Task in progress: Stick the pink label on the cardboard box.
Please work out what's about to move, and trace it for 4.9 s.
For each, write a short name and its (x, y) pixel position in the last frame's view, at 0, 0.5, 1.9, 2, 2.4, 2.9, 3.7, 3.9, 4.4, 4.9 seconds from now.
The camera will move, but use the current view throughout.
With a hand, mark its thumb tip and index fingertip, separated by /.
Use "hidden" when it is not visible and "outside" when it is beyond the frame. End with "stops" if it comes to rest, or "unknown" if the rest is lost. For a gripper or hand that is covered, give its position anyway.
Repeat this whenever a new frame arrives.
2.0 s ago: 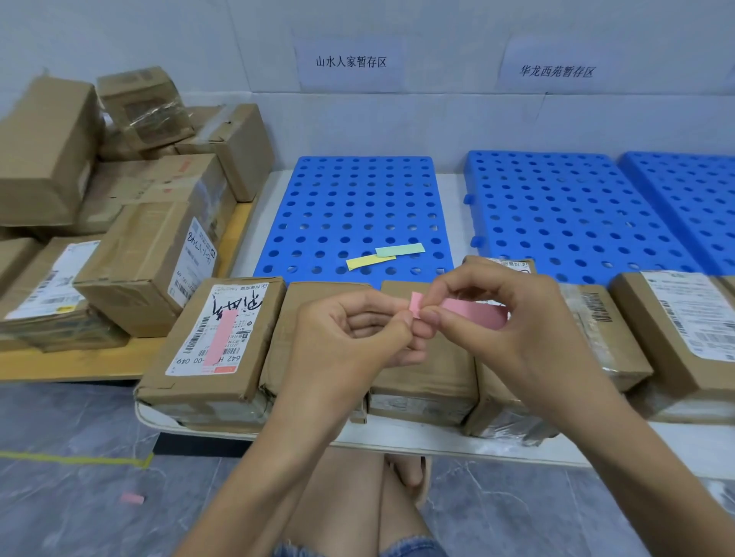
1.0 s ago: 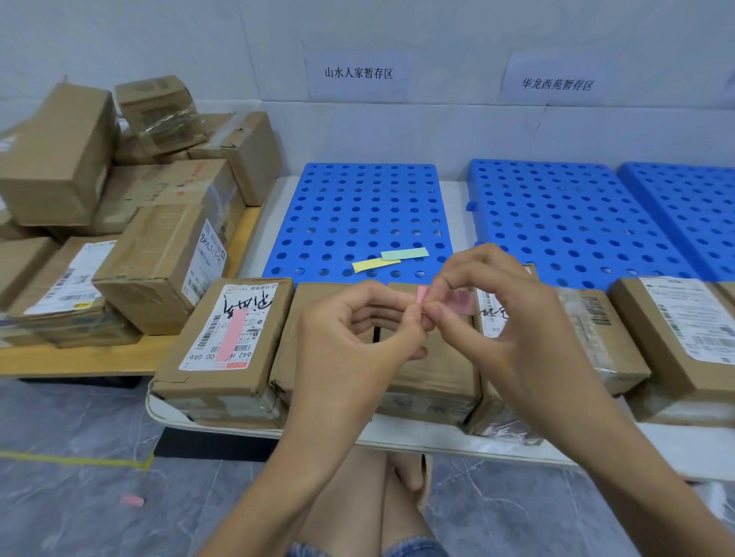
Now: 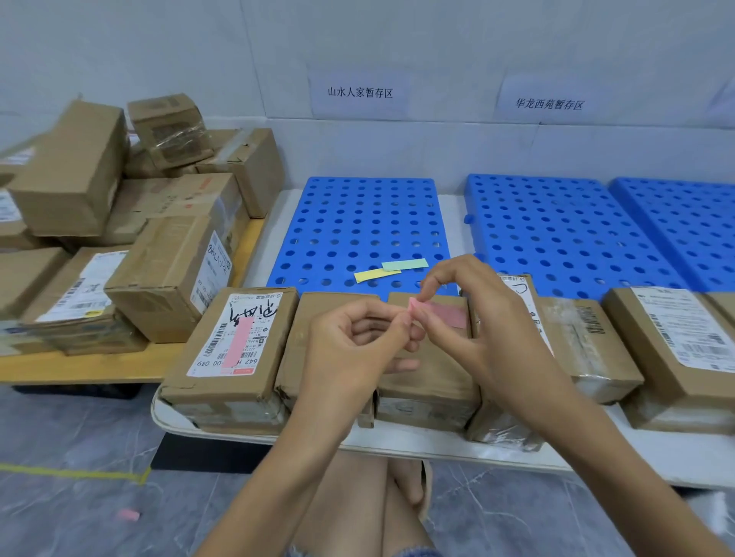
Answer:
pink sticky label pad: (442, 314) (420, 300) (340, 275) (346, 275) (370, 284) (411, 290) (564, 307) (574, 306) (587, 310) (597, 312)
pink label strip: hidden hidden (426, 313) (420, 342) (421, 348) (423, 348) hidden hidden hidden hidden
left hand: (412, 314)/(417, 321) (402, 303)/(412, 308) (309, 286)/(319, 297) (314, 287)/(325, 296) (337, 293)/(345, 304) (377, 297)/(386, 308) (514, 314)/(529, 312) (530, 318)/(544, 309) (548, 321)/(562, 311) (549, 321)/(567, 313)
right hand: (415, 305)/(421, 302) (420, 284)/(421, 292) (433, 320)/(434, 325) (416, 358)/(424, 359) (415, 343)/(423, 344) (411, 366)/(417, 310) (539, 303)/(535, 301) (542, 308)/(542, 303) (564, 313)/(558, 316) (563, 316)/(565, 313)

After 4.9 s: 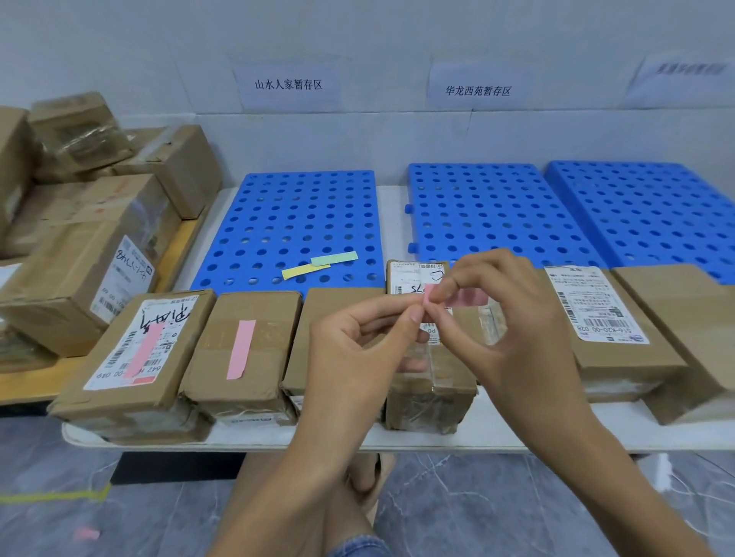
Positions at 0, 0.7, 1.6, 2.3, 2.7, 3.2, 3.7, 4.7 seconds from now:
pink sticky label pad: (459, 296) (456, 297) (444, 306) (456, 311) (455, 303) (446, 309) (445, 316) (455, 314)
left hand: (421, 308)/(434, 298) (424, 310)/(436, 297) (425, 311)/(434, 308) (416, 310)/(427, 314) (422, 314)/(435, 311) (432, 309)/(435, 314) (418, 310)/(422, 314) (413, 316)/(423, 315)
right hand: (425, 302)/(433, 299) (425, 304)/(435, 302) (424, 304)/(430, 313) (424, 314)/(425, 310) (429, 310)/(431, 305) (419, 303)/(423, 316) (411, 316)/(414, 319) (426, 313)/(435, 301)

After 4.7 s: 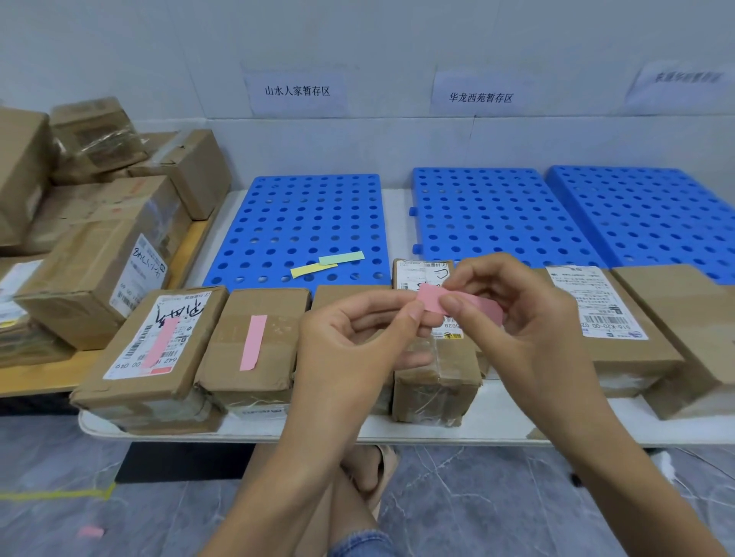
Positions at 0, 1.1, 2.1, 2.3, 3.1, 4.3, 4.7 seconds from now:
pink sticky label pad: (462, 303) (470, 301) (480, 312) (452, 309) (460, 311) (359, 255) (366, 270)
pink label strip: hidden hidden hidden hidden hidden (468, 231) (438, 312)
left hand: (422, 305)/(432, 304) (430, 313)/(445, 310) (446, 322)/(452, 327) (440, 319)/(452, 322) (437, 307)/(438, 316) (332, 256)/(338, 263) (340, 270)/(344, 281)
right hand: (434, 302)/(443, 291) (445, 304)/(458, 291) (451, 320)/(459, 316) (463, 317)/(455, 314) (445, 304)/(439, 310) (481, 215)/(486, 226) (432, 329)/(436, 330)

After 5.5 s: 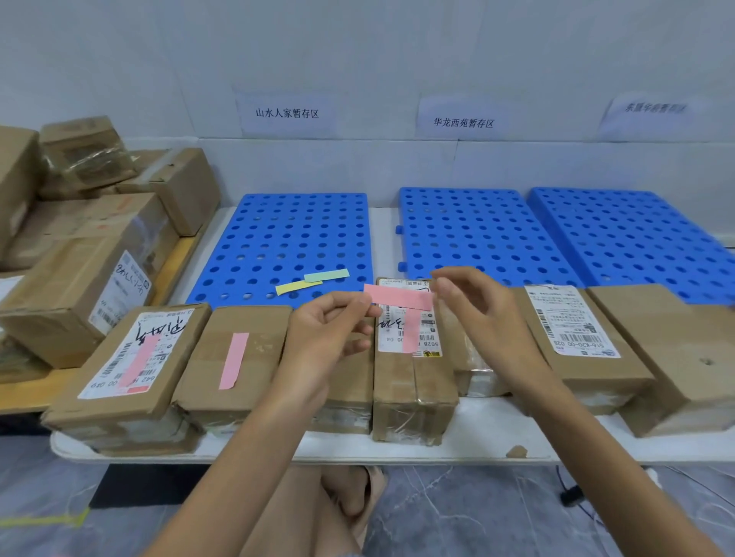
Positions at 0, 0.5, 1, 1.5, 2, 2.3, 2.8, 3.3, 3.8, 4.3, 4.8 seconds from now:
pink sticky label pad: (399, 297) (479, 309) (498, 309) (478, 311) (478, 309) (482, 313) (472, 306) (506, 319) (506, 325) (529, 325) (520, 324)
left hand: (367, 296)/(374, 304) (443, 310)/(453, 312) (467, 322)/(483, 312) (472, 317)/(482, 313) (473, 317)/(484, 314) (476, 318)/(489, 320) (482, 310)/(475, 314) (470, 316)/(470, 316) (468, 321)/(472, 322) (492, 326)/(493, 323) (483, 313)/(486, 317)
right hand: (432, 286)/(426, 277) (474, 310)/(475, 288) (481, 308)/(486, 307) (477, 314)/(477, 311) (481, 311)/(483, 310) (480, 311)/(484, 310) (472, 304)/(476, 307) (470, 318)/(470, 310) (473, 311)/(486, 308) (490, 324)/(497, 317) (481, 322)/(489, 314)

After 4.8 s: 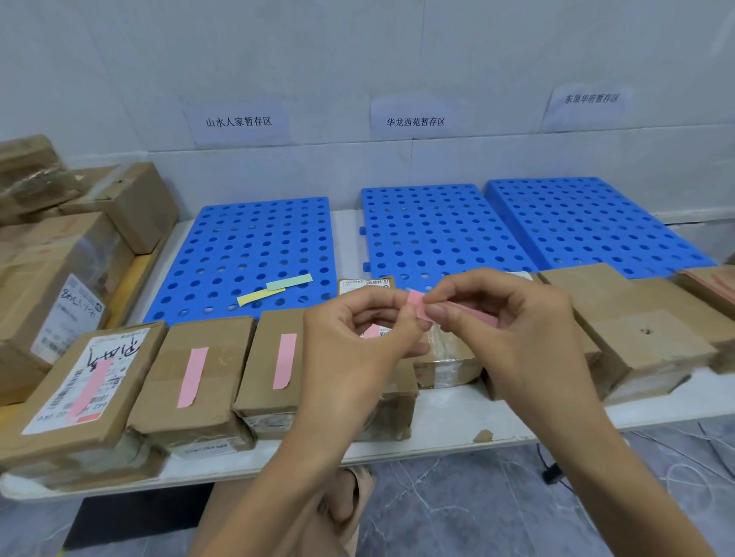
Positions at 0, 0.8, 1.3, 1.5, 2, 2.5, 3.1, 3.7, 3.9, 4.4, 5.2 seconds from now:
pink sticky label pad: (456, 311) (424, 315) (451, 306) (448, 305) (433, 301) (364, 272) (362, 274) (366, 280) (389, 282) (498, 309) (507, 309)
pink label strip: hidden hidden hidden hidden hidden (488, 247) (424, 317) (425, 325) (425, 319) (428, 316) (437, 306)
left hand: (423, 304)/(425, 308) (419, 317)/(424, 316) (415, 314)/(424, 307) (418, 313)/(424, 308) (408, 305)/(414, 311) (336, 284)/(343, 290) (333, 284)/(341, 293) (335, 289)/(343, 297) (354, 291)/(363, 297) (452, 319)/(466, 310) (486, 321)/(501, 310)
right hand: (421, 313)/(425, 304) (425, 320)/(424, 308) (415, 315)/(421, 310) (412, 314)/(417, 316) (418, 295)/(422, 296) (511, 231)/(503, 236) (424, 335)/(428, 334) (417, 335)/(418, 312) (421, 331)/(418, 314) (469, 303)/(476, 295) (500, 310)/(504, 314)

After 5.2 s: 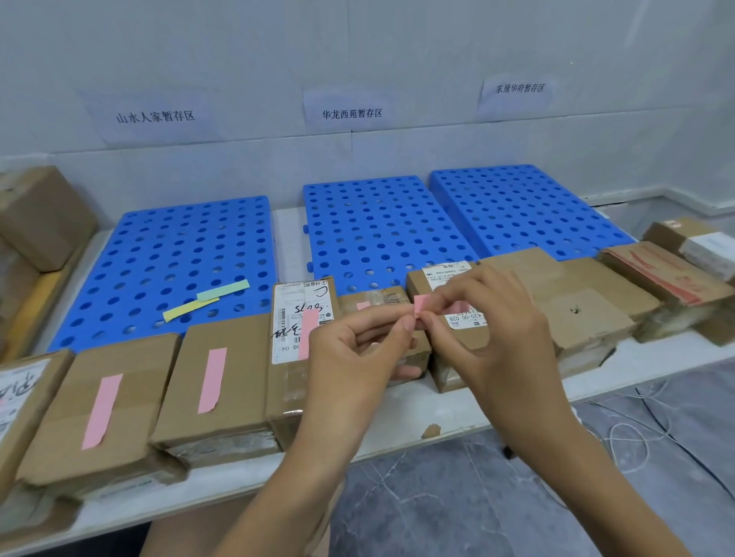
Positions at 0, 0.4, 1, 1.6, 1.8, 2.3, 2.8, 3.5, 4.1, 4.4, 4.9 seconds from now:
pink sticky label pad: (432, 306) (421, 309) (411, 310) (428, 320) (426, 321) (409, 317) (419, 323) (425, 323) (429, 319) (425, 320) (419, 317)
left hand: (413, 319)/(425, 306) (417, 317)/(424, 311) (409, 314)/(415, 313) (408, 312)/(406, 318) (401, 310)/(404, 313) (391, 320)/(403, 316) (394, 321)/(397, 322) (397, 322)/(401, 324) (394, 325)/(403, 318) (391, 329)/(401, 319) (386, 324)/(398, 324)
right hand: (423, 307)/(429, 311) (421, 308)/(426, 312) (408, 303)/(417, 316) (408, 320)/(413, 317) (404, 322)/(402, 316) (407, 317)/(403, 311) (397, 322)/(392, 317) (402, 324)/(395, 317) (396, 321)/(400, 314) (394, 333)/(395, 325) (399, 319)/(402, 325)

